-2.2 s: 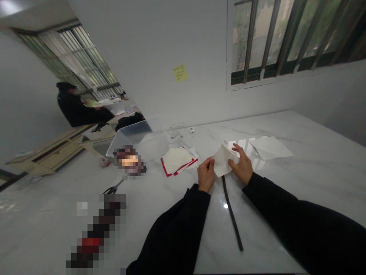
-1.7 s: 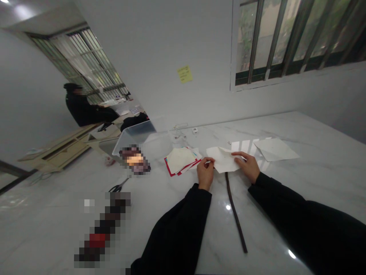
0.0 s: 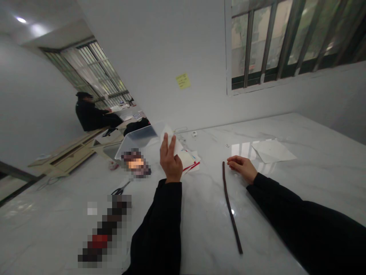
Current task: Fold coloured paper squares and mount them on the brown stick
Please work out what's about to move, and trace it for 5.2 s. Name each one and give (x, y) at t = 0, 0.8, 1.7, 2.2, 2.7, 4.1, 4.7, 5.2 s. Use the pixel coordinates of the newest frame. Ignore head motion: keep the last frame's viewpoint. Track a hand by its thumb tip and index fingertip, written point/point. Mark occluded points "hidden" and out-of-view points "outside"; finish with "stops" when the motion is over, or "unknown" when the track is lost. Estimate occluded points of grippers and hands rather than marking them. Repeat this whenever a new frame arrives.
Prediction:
creased white paper square: (171, 142) (178, 159) (178, 163) stops
white paper pinwheel square: (274, 151) (274, 151) (256, 148) (226, 169) (224, 172) (217, 174) (214, 178) (214, 179)
left hand: (179, 151)/(177, 138) (195, 161)/(189, 150) (206, 167)/(210, 164) (207, 164)/(210, 164) (212, 166)/(218, 162) (221, 174)/(220, 166) (222, 175)/(221, 168) (224, 176)/(222, 166)
right hand: (228, 162)/(228, 162) (255, 152)/(258, 145) (258, 148)/(258, 146) (241, 153)/(240, 156) (234, 158)/(233, 164) (225, 171)/(227, 176) (224, 174)/(224, 176) (224, 175)/(223, 176)

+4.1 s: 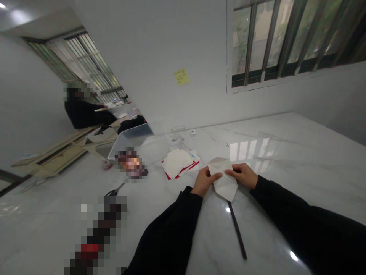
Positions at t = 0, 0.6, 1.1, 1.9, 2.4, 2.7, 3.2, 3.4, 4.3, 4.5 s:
white paper pinwheel square: (224, 178) (223, 181) (224, 182) (226, 166) (223, 169) (222, 169) (221, 169) (221, 169) (222, 173) (224, 169)
left hand: (222, 175)/(220, 167) (223, 176)/(221, 169) (225, 176)/(222, 166) (223, 174)/(223, 173) (221, 172)/(214, 160) (220, 172)/(216, 164) (220, 172)/(216, 165) (220, 172)/(215, 164) (223, 174)/(217, 164) (221, 171)/(220, 165)
right hand: (226, 172)/(227, 177) (225, 174)/(224, 176) (224, 175)/(224, 177) (226, 170)/(230, 174) (224, 175)/(229, 178) (224, 175)/(228, 178) (226, 170)/(226, 169) (224, 172)/(229, 176) (226, 173)/(224, 173) (227, 169)/(225, 170)

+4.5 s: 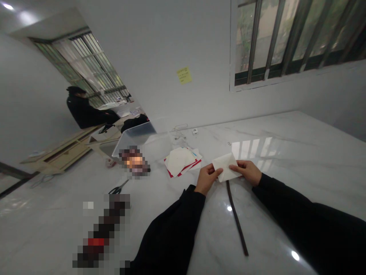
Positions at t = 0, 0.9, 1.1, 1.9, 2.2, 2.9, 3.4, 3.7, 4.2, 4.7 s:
white paper pinwheel square: (226, 167) (225, 169) (224, 171) (217, 167) (217, 165) (218, 165) (217, 166) stops
small metal pin: (229, 143) (229, 143) (229, 143) (229, 143) (229, 143) (229, 143) (229, 143) (232, 145) (242, 152) (234, 158)
left hand: (223, 169)/(222, 164) (224, 170)/(224, 168) (225, 171)/(224, 169) (217, 166)/(217, 165) (216, 165)/(216, 162) (218, 165)/(217, 163) (218, 166)/(217, 163) stops
right hand: (229, 167)/(228, 168) (228, 171)/(224, 169) (227, 171)/(224, 169) (228, 172)/(229, 182) (227, 173)/(233, 181) (237, 153)/(237, 150) (230, 143)/(231, 144) (233, 145)/(233, 146) (242, 153)/(243, 155) (237, 157)/(237, 157)

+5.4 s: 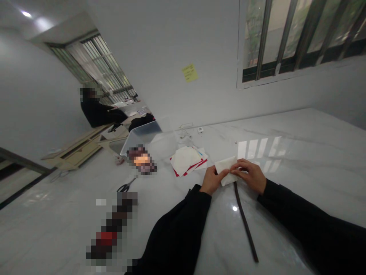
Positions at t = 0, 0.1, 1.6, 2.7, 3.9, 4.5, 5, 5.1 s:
white paper pinwheel square: (227, 170) (226, 170) (227, 168) (229, 170) (239, 164) (250, 165) stops
brown stick: (244, 220) (244, 220) (244, 220) (244, 220) (244, 220) (244, 220) (217, 200) (217, 200)
left hand: (230, 170)/(229, 166) (230, 170)/(229, 166) (229, 169)/(228, 165) (230, 170)/(230, 167) (224, 164)/(227, 165) (236, 168)/(232, 158) (233, 169)/(232, 159) (234, 171)/(235, 161)
right hand: (232, 171)/(231, 171) (232, 170)/(231, 171) (232, 169)/(231, 170) (231, 171)/(229, 166) (239, 163)/(237, 161) (251, 166)/(246, 162) stops

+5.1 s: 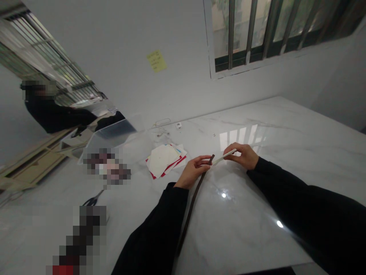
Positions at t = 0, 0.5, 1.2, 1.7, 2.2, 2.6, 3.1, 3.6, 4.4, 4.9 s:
white paper pinwheel square: (224, 157) (224, 162) (221, 165) (221, 165) (221, 164) (220, 166) (221, 166) (225, 161) (214, 149) (213, 147)
brown stick: (192, 203) (192, 194) (193, 197) (193, 197) (192, 199) (190, 202) (191, 203) (192, 208) (198, 204) (190, 199)
left hand: (211, 167)/(212, 157) (211, 165)/(213, 159) (213, 168)/(216, 161) (213, 168)/(216, 162) (213, 170)/(217, 163) (212, 172)/(216, 166) (213, 173)/(217, 167) (214, 176)/(218, 168) (208, 166)/(207, 160) (206, 161)/(204, 158)
right hand: (225, 158)/(224, 156) (222, 161)/(221, 162) (222, 162)/(220, 162) (222, 162)/(220, 162) (222, 164)/(218, 157) (221, 166)/(218, 164) (221, 166)/(219, 165) (225, 161)/(223, 161) (225, 155)/(224, 156) (223, 156)/(221, 157)

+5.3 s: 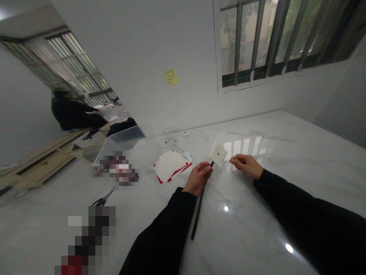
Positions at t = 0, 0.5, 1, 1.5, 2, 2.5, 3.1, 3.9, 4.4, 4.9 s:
right hand: (230, 161)/(230, 163) (230, 168)/(228, 158) (231, 163)/(233, 166) (227, 177)/(228, 182) (228, 168)/(226, 162) (230, 164)/(232, 153) (229, 166)/(230, 160) (231, 165)/(233, 156) (231, 164)/(233, 155) (232, 162)/(233, 159)

